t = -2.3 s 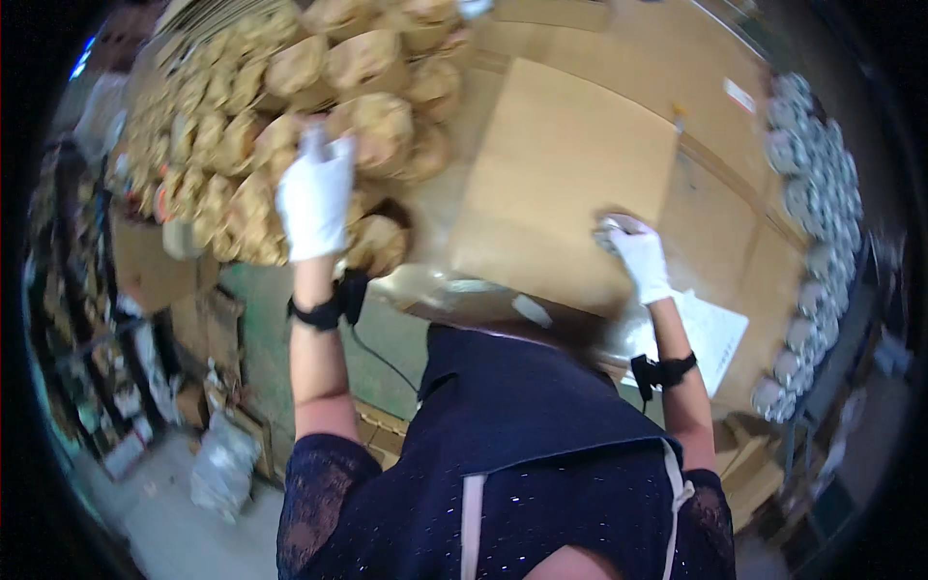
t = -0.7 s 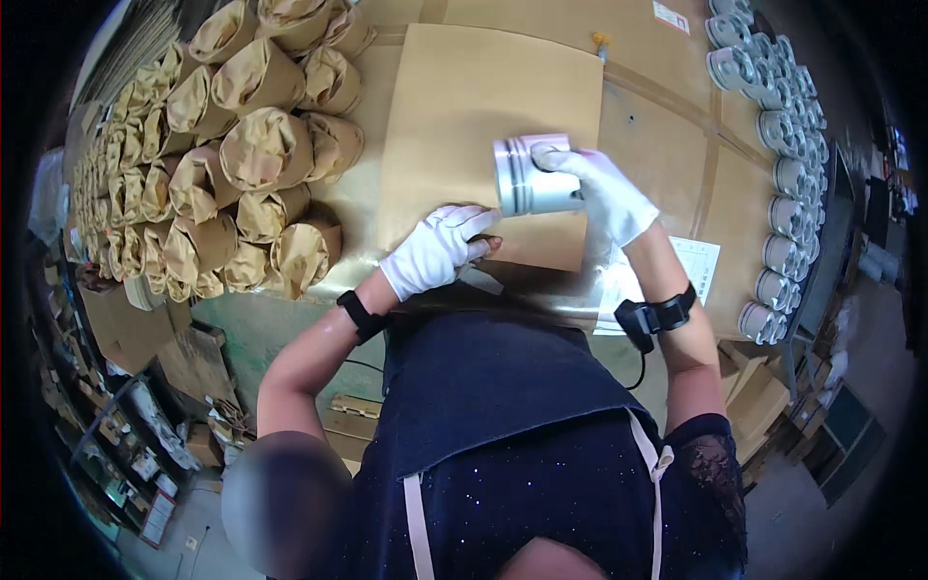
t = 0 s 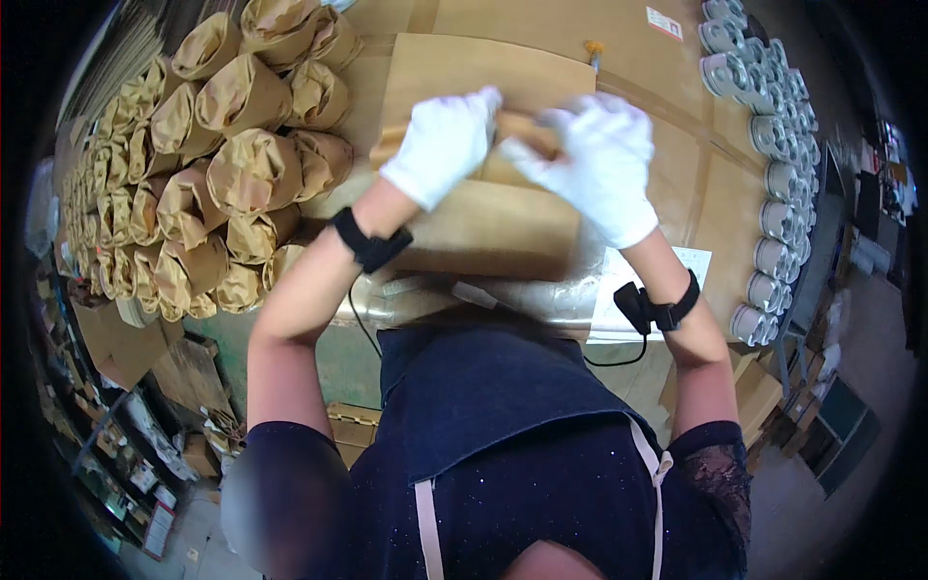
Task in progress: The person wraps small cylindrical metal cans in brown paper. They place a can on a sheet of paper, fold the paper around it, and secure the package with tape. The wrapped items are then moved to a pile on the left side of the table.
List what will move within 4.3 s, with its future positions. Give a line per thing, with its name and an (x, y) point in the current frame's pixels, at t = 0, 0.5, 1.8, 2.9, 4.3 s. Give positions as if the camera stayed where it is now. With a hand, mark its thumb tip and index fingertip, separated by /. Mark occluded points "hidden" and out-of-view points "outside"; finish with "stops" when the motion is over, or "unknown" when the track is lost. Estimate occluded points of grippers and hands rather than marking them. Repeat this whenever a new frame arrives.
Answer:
brown wrapping paper sheet: (500, 145) (526, 119) (471, 109) (233, 263) (233, 263)
red paintbrush: (594, 54) (594, 54) (594, 54) (594, 54) (654, 129)
brown wrapping paper sheet: hidden hidden hidden (486, 155) (547, 157)
left hand: (483, 136)/(480, 116) (515, 135)/(502, 84) (491, 131)/(438, 88) (411, 183)/(373, 160) (506, 263)/(543, 243)
right hand: (516, 150)/(548, 120) (538, 155)/(552, 91) (523, 157)/(534, 114) (563, 167)/(592, 149) (650, 71)/(662, 84)

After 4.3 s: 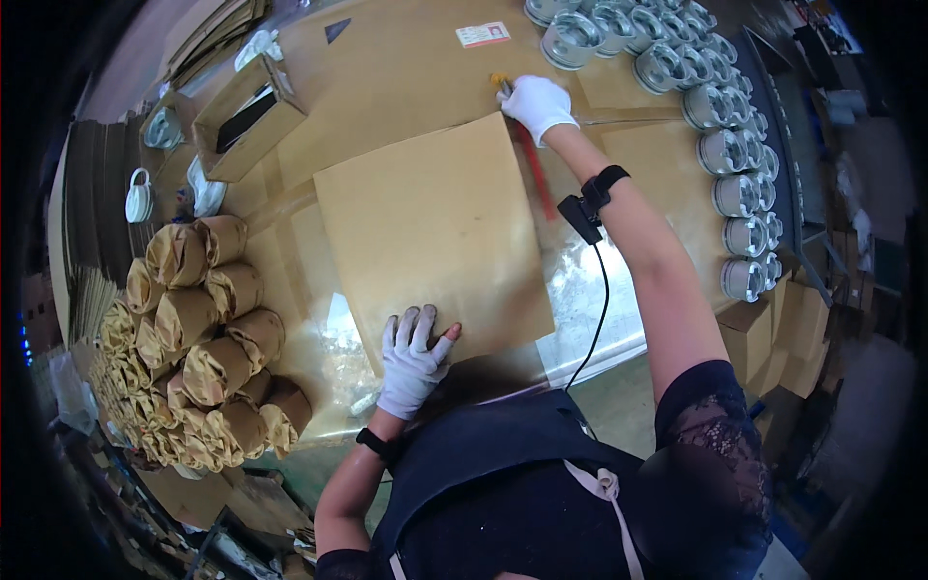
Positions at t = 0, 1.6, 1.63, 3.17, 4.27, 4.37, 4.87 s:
red paintbrush: (528, 149) (555, 82) stops
brown wrapping paper sheet: (432, 244) (440, 247) (438, 249) (433, 195) (133, 405) (105, 396) (101, 335)
left hand: (441, 353)/(458, 326) (479, 329)/(498, 302) (478, 333)/(497, 305) (399, 175)/(376, 153) (117, 429)/(120, 396) (94, 412)/(97, 380) (93, 348)/(104, 341)
right hand: (493, 95)/(518, 96) (598, 256)/(621, 240) (590, 256)/(607, 241) (449, 223)/(455, 157) (454, 238)/(443, 222) (455, 237)/(443, 221) (478, 241)/(467, 221)

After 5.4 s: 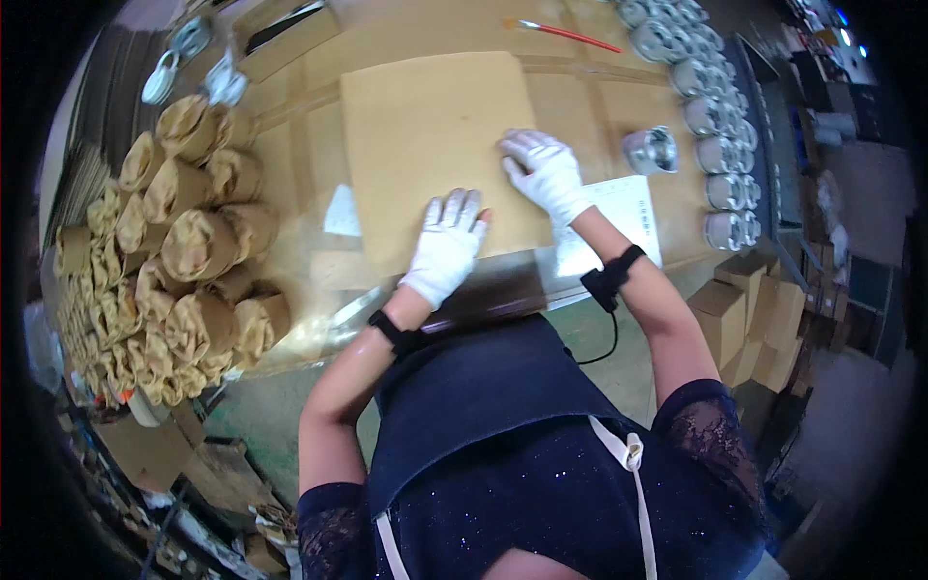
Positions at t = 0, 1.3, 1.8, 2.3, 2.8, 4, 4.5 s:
brown wrapping paper sheet: (442, 157) (452, 131) (453, 103) (465, 108) (326, 131) hidden hidden
left hand: (472, 251)/(483, 213) (461, 142)/(460, 98) (415, 122)/(413, 87) (449, 97)/(410, 101) (292, 127)/(295, 115) (467, 277)/(484, 242) (466, 285)/(477, 248)
right hand: (509, 153)/(514, 142) (467, 158)/(460, 109) (455, 121)/(472, 55) (507, 103)/(505, 86) (456, 147)/(436, 124) outside outside

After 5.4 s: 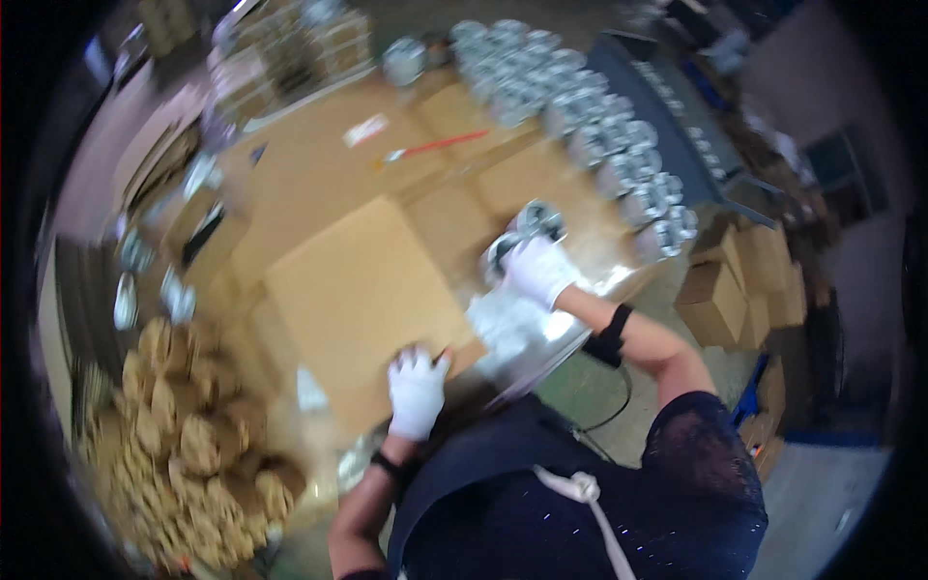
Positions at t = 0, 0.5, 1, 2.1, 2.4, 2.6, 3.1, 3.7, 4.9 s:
silver metal cylinder: (506, 260) (399, 338) hidden hidden hidden hidden hidden hidden hidden
silver metal cylinder: (538, 226) (520, 233) (520, 233) (520, 233) (520, 233) (520, 233) (520, 233) (528, 228) hidden
brown wrapping paper sheet: (370, 304) (361, 302) (382, 302) (350, 258) (310, 281) (175, 337) (117, 394) stops
brown wrapping paper sheet: hidden hidden hidden hidden hidden (345, 315) (345, 315) (368, 313) (382, 287)
left hand: (435, 373)/(447, 349) (404, 383)/(395, 365) (383, 321)/(364, 277) (343, 259)/(316, 262) (307, 281)/(288, 277) (160, 346)/(175, 332) (107, 398)/(104, 404) (438, 389)/(435, 362) (382, 302)/(358, 277)
right hand: (500, 271)/(518, 260) (378, 316)/(380, 331) (400, 323)/(374, 281) (387, 255)/(382, 242) (354, 310)/(330, 286) (391, 287)/(371, 280) (416, 289)/(396, 284) (516, 237)/(540, 228) (399, 309)/(376, 261)

